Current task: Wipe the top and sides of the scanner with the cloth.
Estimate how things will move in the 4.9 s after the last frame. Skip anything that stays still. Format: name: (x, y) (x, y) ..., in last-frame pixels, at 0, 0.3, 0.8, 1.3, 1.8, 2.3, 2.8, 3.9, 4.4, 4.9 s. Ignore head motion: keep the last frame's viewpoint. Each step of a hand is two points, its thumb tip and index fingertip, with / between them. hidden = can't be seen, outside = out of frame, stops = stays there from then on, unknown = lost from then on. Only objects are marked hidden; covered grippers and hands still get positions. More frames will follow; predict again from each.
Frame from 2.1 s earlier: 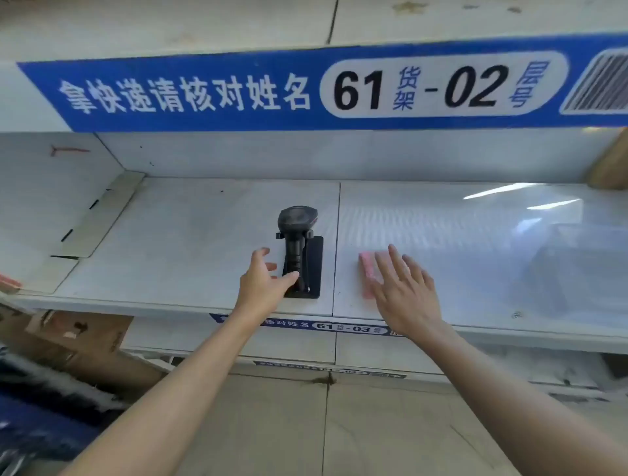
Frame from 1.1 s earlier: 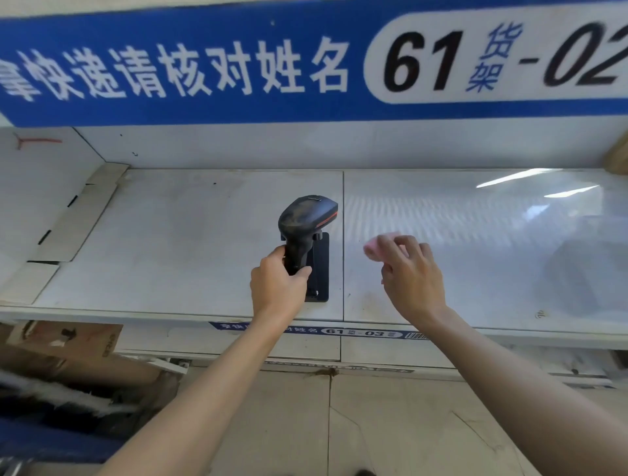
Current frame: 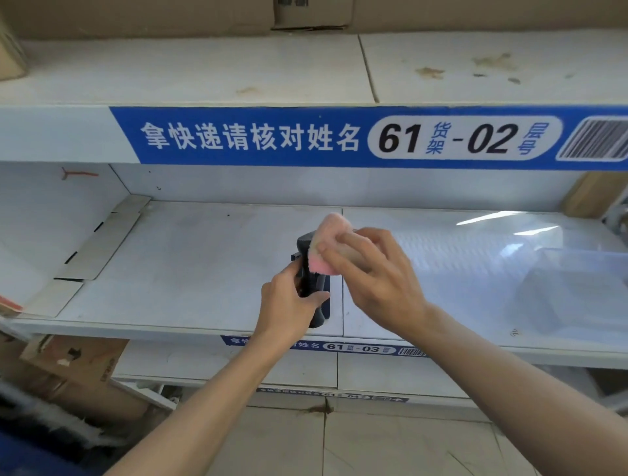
black and orange barcode scanner: (312, 276) (311, 266) (312, 267) (314, 268) (314, 281) (301, 286) (306, 280) (306, 277) (295, 271) (289, 274)
pink cloth: (329, 244) (367, 238) (360, 239) (358, 239) (332, 244) (326, 253) (334, 268) (346, 276) (336, 267) (327, 270)
left hand: (330, 291)/(319, 266) (324, 288)/(310, 251) (323, 285)/(285, 238) (324, 289)/(318, 265) (325, 296)/(328, 255) (309, 294)/(315, 251) (289, 306)/(309, 251) (265, 295)/(298, 258) (261, 294)/(293, 256) (247, 300)/(287, 254)
right hand: (357, 250)/(327, 238) (388, 251)/(362, 233) (386, 249)/(355, 232) (385, 246)/(355, 233) (352, 250)/(326, 240) (348, 261)/(321, 250) (358, 274)/(329, 266) (376, 281)/(344, 272) (367, 279)/(334, 264) (352, 282)/(324, 267)

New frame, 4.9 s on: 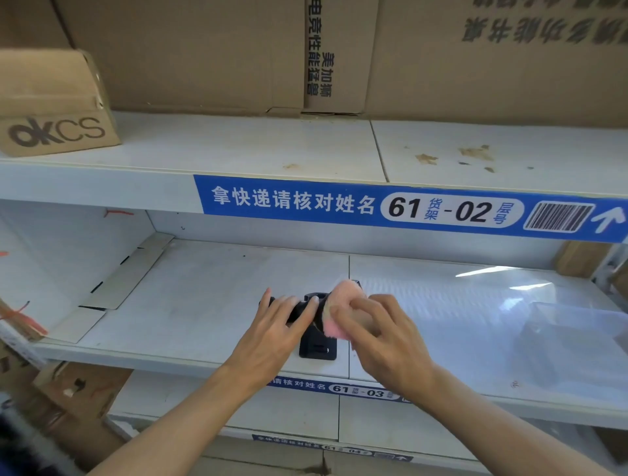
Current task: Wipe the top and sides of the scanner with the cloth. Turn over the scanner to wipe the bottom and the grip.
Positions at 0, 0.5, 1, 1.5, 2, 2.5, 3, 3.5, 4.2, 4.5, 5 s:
black and orange barcode scanner: (306, 311) (306, 318) (319, 294) (324, 300) (332, 292) (334, 294) (332, 301) (340, 297) (331, 311) (332, 314) (332, 318)
pink cloth: (341, 308) (341, 309) (344, 305) (343, 276) (360, 259) (374, 257) (354, 286) (369, 262) (374, 270) (370, 269) (376, 277)
left hand: (266, 334)/(306, 293) (265, 336)/(306, 304) (301, 320)/(309, 285) (315, 319)/(321, 281) (319, 320)/(327, 277) (325, 323)/(324, 282) (343, 325)/(344, 293) (349, 326)/(355, 304) (337, 345)/(344, 316) stops
right hand: (362, 321)/(339, 305) (364, 324)/(334, 311) (368, 311)/(336, 301) (365, 293)/(336, 274) (382, 270)/(355, 252) (400, 273)/(372, 251) (377, 292)/(350, 284) (400, 267)/(366, 258) (400, 283)/(370, 279) (392, 281)/(364, 268) (392, 282)/(364, 280)

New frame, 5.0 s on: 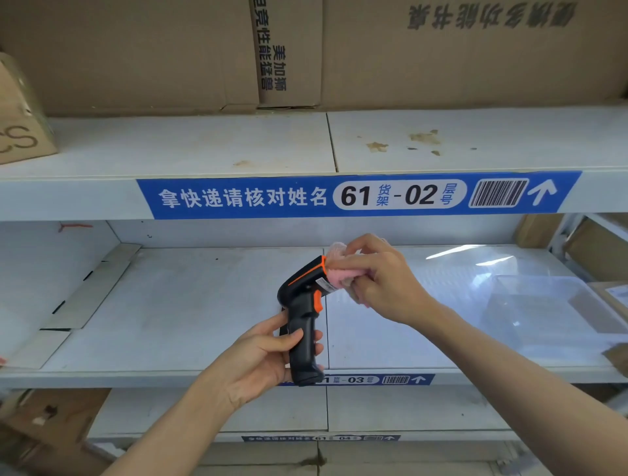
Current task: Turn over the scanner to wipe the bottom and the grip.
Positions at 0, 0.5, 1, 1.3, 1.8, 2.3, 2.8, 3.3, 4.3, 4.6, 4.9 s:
black and orange barcode scanner: (301, 311) (300, 295) (301, 280) (300, 279) (302, 287) (298, 276) (296, 282) (288, 279) (280, 280) (298, 281) (297, 292)
pink cloth: (341, 267) (346, 253) (346, 262) (336, 275) (320, 274) (316, 286) (315, 321) (319, 349) (308, 376) (319, 295) (319, 310)
left hand: (307, 341)/(315, 313) (306, 317)/(318, 303) (303, 296)/(317, 287) (303, 297)/(318, 287) (309, 303)/(322, 295) (304, 305)/(316, 291) (305, 305)/(317, 306) (303, 298)/(312, 296) (291, 288)/(305, 287) (309, 302)/(322, 297) (307, 317)/(319, 307)
right hand: (356, 270)/(329, 271) (365, 270)/(338, 248) (363, 271)/(338, 256) (356, 286)/(330, 273) (334, 291)/(311, 271) (333, 307)/(303, 288) (345, 332)/(304, 327) (348, 358)/(308, 361) (313, 409)/(297, 411) (338, 310)/(309, 296) (346, 314)/(311, 312)

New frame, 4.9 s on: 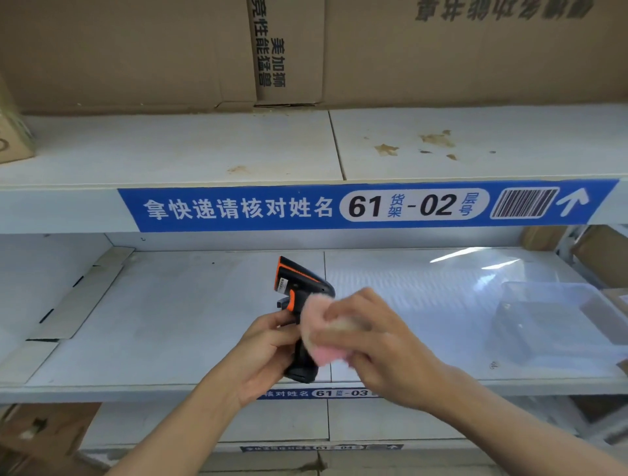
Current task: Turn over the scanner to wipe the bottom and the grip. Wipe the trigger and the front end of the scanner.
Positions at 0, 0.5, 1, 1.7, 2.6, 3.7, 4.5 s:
black and orange barcode scanner: (298, 306) (304, 316) (298, 316) (290, 325) (296, 339) (291, 328) (287, 323)
pink cloth: (323, 329) (351, 297) (354, 290) (323, 295) (338, 288) (311, 312) (314, 327)
left hand: (310, 334)/(322, 322) (306, 338)/(315, 324) (300, 336)/(309, 323) (316, 353)/(291, 329) (304, 347)/(313, 337) (314, 355)/(315, 321) (302, 351)/(308, 321)
right hand: (352, 333)/(314, 332) (371, 305)/(344, 298) (372, 307)/(345, 287) (343, 304)/(314, 291) (353, 303)/(331, 286) (338, 323)/(303, 314) (337, 333)/(304, 327)

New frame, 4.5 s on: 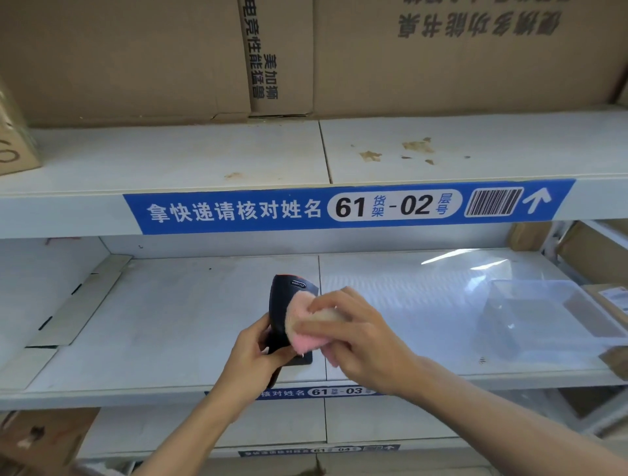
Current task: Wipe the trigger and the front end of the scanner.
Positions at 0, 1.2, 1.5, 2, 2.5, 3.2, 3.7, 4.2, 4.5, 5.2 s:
black and orange barcode scanner: (282, 320) (291, 314) (283, 312) (271, 307) (276, 310) (284, 311) (293, 328) (290, 343) (290, 336) (292, 334)
pink cloth: (307, 322) (317, 327) (327, 356) (337, 367) (341, 333) (313, 367) (318, 308) (321, 292) (321, 286) (323, 297)
left hand: (296, 347)/(301, 318) (302, 324)/(311, 314) (286, 315)/(297, 306) (269, 300)/(284, 299) (272, 298)/(292, 296) (271, 284)/(305, 312) (281, 291)/(317, 333) (322, 375)/(313, 354) (313, 363)/(301, 357) (312, 343)/(302, 354)
right hand: (329, 327)/(297, 322) (331, 323)/(311, 305) (350, 357)/(318, 347) (365, 368)/(331, 370) (375, 339)/(338, 325) (341, 364)/(312, 359) (346, 305)/(318, 306) (339, 299)/(313, 299) (338, 295)/(315, 292) (356, 307)/(326, 309)

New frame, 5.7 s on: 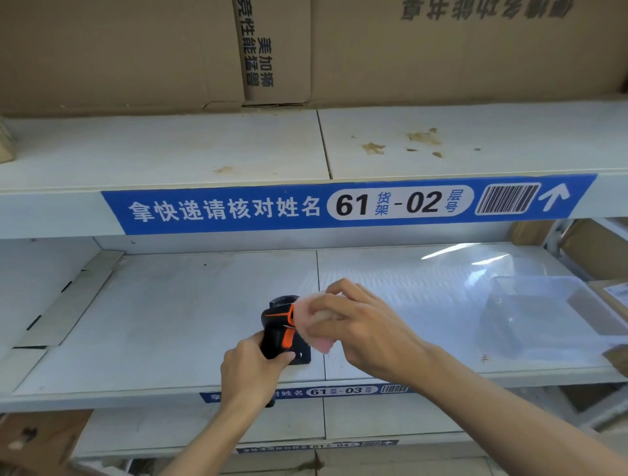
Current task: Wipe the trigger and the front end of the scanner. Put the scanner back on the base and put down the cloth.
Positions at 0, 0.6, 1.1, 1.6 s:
black and orange barcode scanner: (278, 334) (280, 321) (277, 323) (278, 309)
pink cloth: (313, 321) (326, 337) (346, 342) (353, 322)
left hand: (293, 346)/(285, 346) (279, 348)/(267, 331) (293, 339)/(270, 335) (283, 334)/(278, 324)
right hand: (345, 328)/(313, 332) (344, 331)/(324, 349) (363, 350)/(348, 357) (370, 328)/(357, 335)

